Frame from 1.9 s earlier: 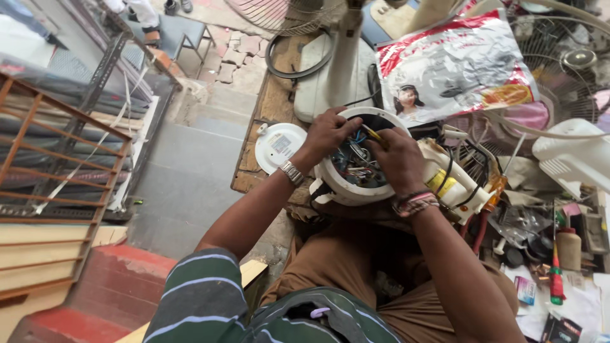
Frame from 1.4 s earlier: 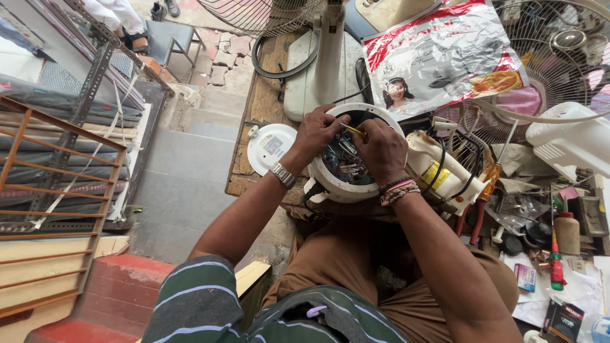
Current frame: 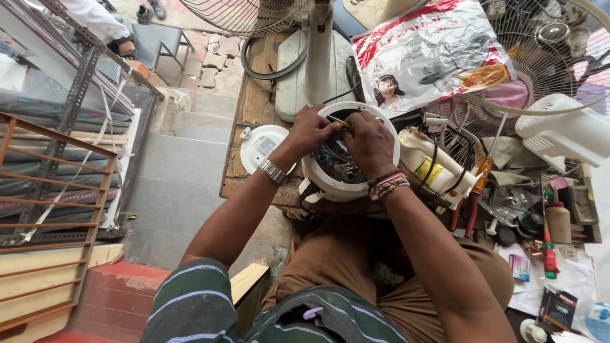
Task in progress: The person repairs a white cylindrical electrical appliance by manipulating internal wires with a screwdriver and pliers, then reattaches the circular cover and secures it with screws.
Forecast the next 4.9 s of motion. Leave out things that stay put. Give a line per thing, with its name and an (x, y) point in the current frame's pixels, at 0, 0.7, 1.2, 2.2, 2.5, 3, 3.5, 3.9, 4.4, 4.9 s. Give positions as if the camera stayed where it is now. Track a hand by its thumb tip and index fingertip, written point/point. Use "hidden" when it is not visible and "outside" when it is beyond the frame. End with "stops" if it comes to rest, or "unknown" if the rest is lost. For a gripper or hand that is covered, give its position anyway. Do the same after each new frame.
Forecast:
small yellow screwdriver: (341, 122) (334, 129) (332, 135) (336, 132) (335, 133) (338, 131) (339, 131) (336, 130) (337, 129) (340, 127)
left hand: (341, 125)/(333, 133) (319, 132)/(320, 126) (320, 139)/(320, 132) (327, 138)/(323, 131) (327, 137)/(323, 130) (327, 140)/(319, 135) (327, 142)/(323, 138) (327, 144)/(323, 132) (323, 138)/(319, 134) (329, 137)/(327, 125)
right hand: (339, 130)/(346, 122) (337, 131)/(328, 125) (333, 134)/(328, 128) (340, 137)/(335, 130) (338, 138)/(337, 132) (340, 138)/(337, 131) (335, 139)/(336, 133) (334, 136)/(334, 131) (336, 136)/(336, 130) (339, 132)/(336, 124)

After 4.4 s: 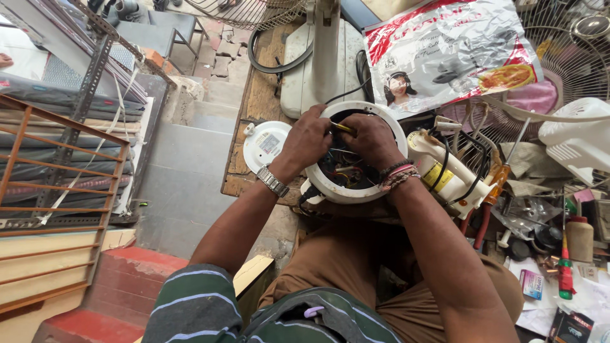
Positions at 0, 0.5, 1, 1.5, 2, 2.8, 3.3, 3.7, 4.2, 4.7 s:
small yellow screwdriver: (343, 128) (346, 126) (420, 179) (482, 223) hidden hidden hidden hidden hidden hidden
left hand: (329, 136)/(325, 132) (335, 136)/(333, 123) (334, 129)/(334, 120) (329, 130)/(330, 121) (333, 130)/(332, 119) (333, 136)/(331, 127) (333, 132)/(329, 123) (335, 133)/(327, 126) stops
right hand: (341, 135)/(342, 129) (345, 131)/(342, 122) (472, 166)/(477, 158) (480, 237)/(484, 227) (476, 227)/(480, 221) (471, 220)/(480, 215) (346, 126)/(345, 114) (347, 135)/(344, 128) (344, 133)/(353, 127) (343, 134)/(346, 124)

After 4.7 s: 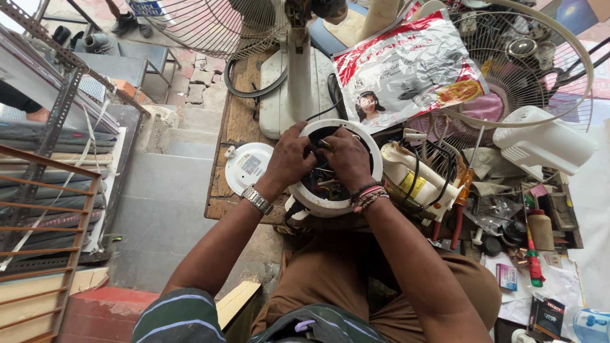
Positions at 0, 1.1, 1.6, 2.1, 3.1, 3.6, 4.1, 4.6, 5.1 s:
small yellow screwdriver: hidden hidden (314, 150) (315, 149) (316, 148) (322, 153) (328, 159) stops
right hand: (320, 151)/(321, 142) (318, 150)/(324, 147) (319, 151)/(324, 149) (318, 148)/(324, 148) (319, 149)/(323, 148) (336, 156)/(340, 128) (330, 170)/(336, 161) stops

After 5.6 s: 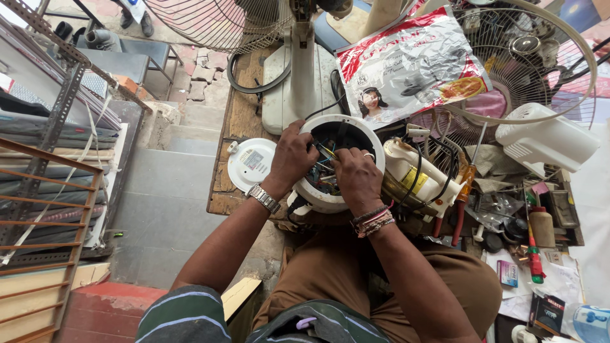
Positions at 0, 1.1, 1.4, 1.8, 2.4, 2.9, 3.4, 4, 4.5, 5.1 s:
small yellow screwdriver: (330, 153) (335, 158) (335, 158) (336, 157) (327, 152) (334, 139) (317, 137) (316, 136) (313, 138) (322, 129)
right hand: (332, 162)/(338, 156) (334, 161)/(339, 155) (332, 161)/(337, 156) (330, 158)/(341, 155) (330, 151)/(337, 149) (333, 150)/(337, 143) (319, 147)/(326, 144) (318, 145)/(325, 141) (318, 146)/(323, 142) (332, 144)/(328, 128)

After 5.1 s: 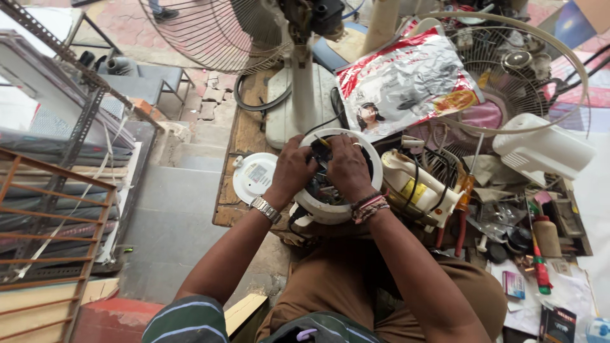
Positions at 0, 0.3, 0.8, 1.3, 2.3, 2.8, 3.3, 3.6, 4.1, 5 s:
small yellow screwdriver: (324, 143) (353, 147) (337, 152) (340, 140) (319, 152) (319, 151) hidden hidden hidden (395, 156)
left hand: (314, 159)/(311, 153) (318, 159)/(314, 155) (321, 183)/(310, 149) (322, 187)/(326, 147) (314, 173)/(300, 138) (317, 169)/(303, 144) (315, 164)/(311, 152) (310, 164)/(312, 153) (313, 162)/(308, 158) (291, 160)/(286, 150)
right hand: (334, 158)/(330, 142) (351, 158)/(354, 130) (334, 158)/(334, 146) (335, 143)/(341, 121) (320, 155)/(315, 139) (322, 157)/(314, 138) (311, 156)/(302, 136) (310, 155)/(299, 132) (310, 159)/(293, 137) (386, 162)/(403, 137)

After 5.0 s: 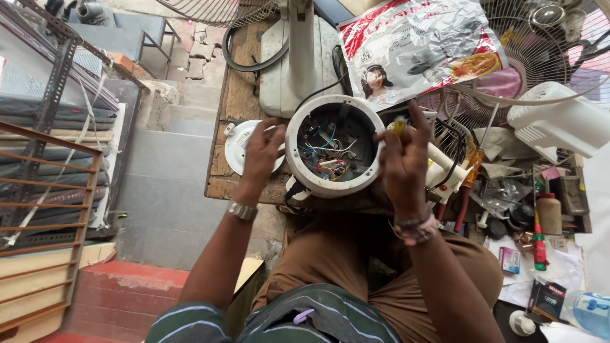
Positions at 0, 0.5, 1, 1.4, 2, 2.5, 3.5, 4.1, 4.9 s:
small yellow screwdriver: (398, 128) (386, 189) (387, 190) (386, 191) stops
left hand: (283, 129)/(278, 118) (277, 129)/(279, 123) (314, 167)/(301, 157) (314, 146)/(314, 143) (319, 140)/(316, 135) (305, 140)/(301, 137) (303, 134)/(301, 129) (305, 134)/(299, 128) (306, 129)/(303, 132)
right hand: (389, 135)/(409, 106) (372, 185)/(383, 170) (375, 186)/(382, 171) (373, 185)/(380, 171) stops

